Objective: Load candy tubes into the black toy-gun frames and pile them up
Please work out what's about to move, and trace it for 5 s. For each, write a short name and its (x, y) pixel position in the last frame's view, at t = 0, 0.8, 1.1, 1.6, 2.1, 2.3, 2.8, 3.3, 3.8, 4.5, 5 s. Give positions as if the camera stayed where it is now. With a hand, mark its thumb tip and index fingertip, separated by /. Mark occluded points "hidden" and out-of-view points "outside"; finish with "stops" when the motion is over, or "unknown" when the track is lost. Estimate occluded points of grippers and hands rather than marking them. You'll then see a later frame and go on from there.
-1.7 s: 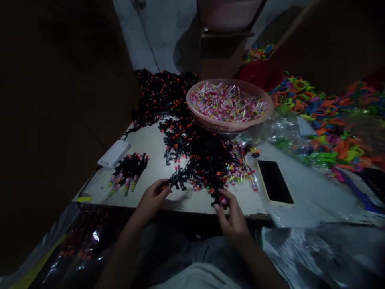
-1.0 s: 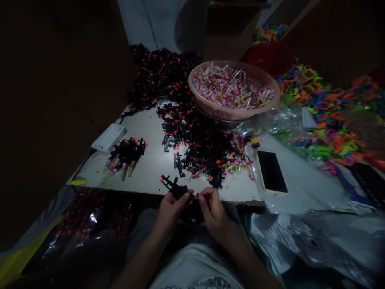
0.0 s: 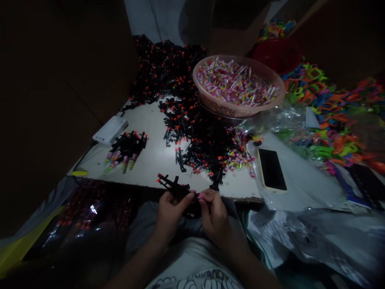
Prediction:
black toy-gun frame: (175, 187) (175, 188) (173, 190) (176, 188) (127, 140) hidden hidden hidden hidden hidden hidden
black toy-gun frame: (180, 159) (180, 159) (180, 159) (180, 159) (180, 159) (180, 159) (172, 160) (183, 171) (177, 176) (174, 177) (174, 164)
candy tube: hidden hidden hidden hidden hidden (235, 169) (211, 187) (205, 187) (204, 188) (195, 187) (185, 190)
left hand: (193, 193)/(188, 189) (193, 194)/(187, 190) (193, 193)/(188, 190) (194, 189)/(194, 187) (136, 148)/(127, 141) (172, 157)/(163, 148) (181, 167)/(176, 164) (200, 185)/(188, 173) (197, 185)/(185, 176) (192, 183)/(188, 178) (182, 171)/(178, 170)
right hand: (204, 200)/(201, 200) (205, 198)/(204, 198) (203, 200)/(198, 201) (197, 196)/(197, 201) (229, 166)/(229, 165) (231, 167)/(232, 164) (213, 188)/(209, 184) (206, 190)/(203, 187) (204, 192)/(206, 191) (197, 192)/(193, 190) (205, 180)/(208, 172)

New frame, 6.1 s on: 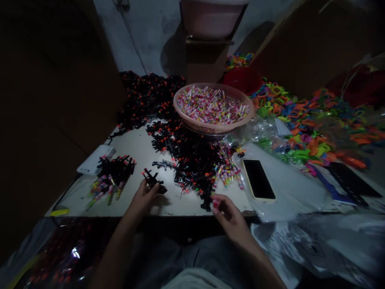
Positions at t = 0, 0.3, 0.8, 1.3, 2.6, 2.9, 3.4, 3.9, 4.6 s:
black toy-gun frame: (153, 181) (170, 200) (170, 207) (171, 208) hidden hidden hidden hidden hidden
candy tube: (216, 204) (197, 214) (200, 214) (193, 214) hidden hidden hidden hidden hidden
black toy-gun frame: (164, 165) (164, 165) (164, 165) (164, 165) (166, 164) (160, 173) (172, 202) (173, 206) (174, 207)
candy tube: hidden hidden hidden hidden (225, 194) (221, 199) (197, 209) (196, 215) (197, 215)
left hand: (162, 183)/(158, 182) (185, 207)/(174, 197) (189, 214)/(176, 205) (192, 214)/(180, 207) (158, 168)/(162, 160) (165, 183)/(161, 175) (190, 210)/(185, 205) (191, 217)/(185, 209) (193, 214)/(188, 210)
right hand: (214, 208)/(210, 199) (197, 217)/(190, 209) (200, 218)/(201, 216) (197, 221)/(194, 218) (224, 194)/(225, 192) (221, 202)/(219, 200) (200, 213)/(197, 207) (200, 218)/(197, 218) (196, 220)/(194, 215)

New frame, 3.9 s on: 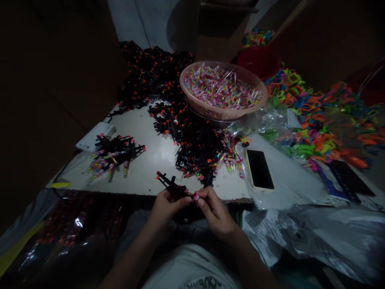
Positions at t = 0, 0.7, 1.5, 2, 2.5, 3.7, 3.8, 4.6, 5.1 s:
black toy-gun frame: (173, 187) (174, 189) (130, 155) hidden hidden hidden hidden hidden hidden
black toy-gun frame: hidden hidden hidden hidden (175, 157) (177, 189) stops
candy tube: hidden hidden hidden (229, 179) (217, 187) (201, 199) (201, 200) (199, 205) (197, 202)
left hand: (191, 199)/(185, 191) (194, 196)/(189, 192) (140, 161)/(139, 160) (161, 160)/(157, 151) (176, 168)/(172, 164) (195, 199)/(192, 193) (196, 200)/(192, 194) (197, 203)/(190, 197) (192, 192)/(198, 194)
right hand: (200, 200)/(197, 200) (196, 201)/(194, 197) (220, 176)/(223, 167) (227, 180)/(228, 179) (216, 189)/(214, 186) (204, 204)/(202, 198) (205, 204)/(201, 199) (203, 209)/(200, 207) (197, 204)/(195, 204)

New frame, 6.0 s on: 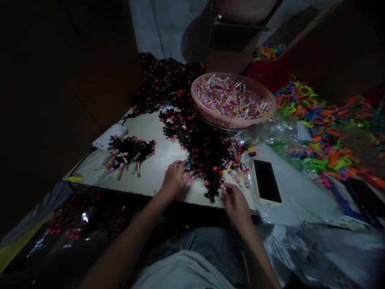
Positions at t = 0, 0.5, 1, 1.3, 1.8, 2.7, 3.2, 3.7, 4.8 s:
black toy-gun frame: (188, 168) (176, 168) (184, 195) (171, 190) (173, 195) (175, 199) (177, 197) (161, 161) hidden
candy tube: (224, 188) (205, 200) (192, 199) (192, 203) (193, 206) (194, 206) (197, 206) hidden hidden
left hand: (190, 171)/(186, 161) (175, 170)/(173, 167) (189, 207)/(187, 196) (184, 199)/(178, 192) (187, 204)/(178, 196) (193, 207)/(184, 199) (191, 201)/(193, 199) (160, 169)/(156, 170) (187, 199)/(189, 189)
right hand: (224, 191)/(222, 186) (208, 203)/(204, 198) (197, 204)/(192, 199) (197, 208)/(197, 202) (195, 211)/(194, 208) (198, 213)/(192, 209) (194, 208)/(195, 210) (225, 189)/(227, 183) (212, 201)/(209, 186)

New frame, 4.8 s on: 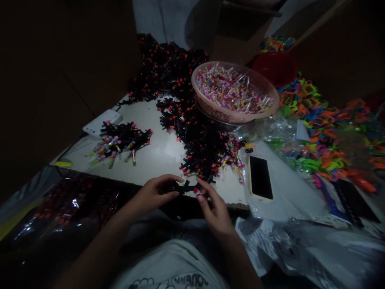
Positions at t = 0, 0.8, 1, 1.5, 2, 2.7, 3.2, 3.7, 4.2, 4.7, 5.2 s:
black toy-gun frame with green tip: (183, 188) (173, 187) (173, 187) (174, 191) (158, 153) hidden hidden hidden hidden hidden hidden
candy tube: (198, 192) (199, 198) (198, 199) (194, 200) hidden hidden hidden hidden hidden hidden hidden
black toy-gun frame: hidden hidden hidden hidden hidden (191, 166) (187, 173) (174, 178) (171, 183) (174, 184) (133, 138)
candy tube: hidden hidden hidden hidden hidden (223, 185) (194, 186) (195, 189) (194, 192) (191, 193) hidden
left hand: (179, 191)/(182, 181) (188, 197)/(185, 189) (189, 198)/(184, 191) (189, 197)/(188, 195) (160, 163)/(157, 161) (188, 171)/(188, 167) (179, 174)/(179, 172) (185, 182)/(184, 178) (187, 191)/(179, 182) (188, 189)/(186, 186) (140, 150)/(135, 145)
right hand: (205, 194)/(203, 180) (204, 201)/(197, 194) (202, 202)/(194, 196) (192, 203)/(192, 200) (216, 181)/(219, 172) (226, 188)/(221, 184) (197, 190)/(191, 186) (197, 195)/(193, 190) (196, 197)/(195, 193) (188, 196)/(189, 195) (229, 173)/(229, 168)

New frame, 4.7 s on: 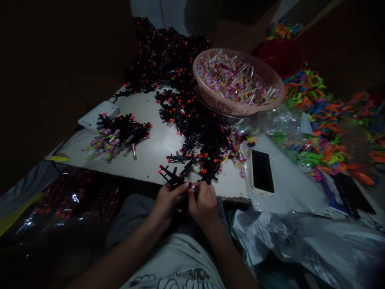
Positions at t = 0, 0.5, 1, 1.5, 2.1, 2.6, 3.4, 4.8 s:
black toy-gun frame: (174, 179) (130, 132) hidden hidden hidden hidden hidden hidden
black toy-gun frame: (177, 159) (177, 159) (178, 157) (175, 165) (173, 172) (172, 174) (177, 178) hidden
candy tube: hidden hidden (226, 170) (203, 181) (191, 186) (197, 188) (195, 189) hidden
left hand: (190, 184)/(187, 181) (139, 144)/(133, 139) (171, 158)/(172, 149) (168, 167)/(168, 163) (176, 170)/(170, 165) (185, 181)/(178, 173) (189, 184)/(183, 179) (189, 171)/(188, 161)
right hand: (189, 190)/(190, 190) (230, 167)/(230, 162) (226, 171)/(228, 172) (209, 184)/(204, 180) (196, 189)/(190, 184) (199, 191)/(196, 184) (192, 192)/(193, 192) (204, 190)/(200, 186)

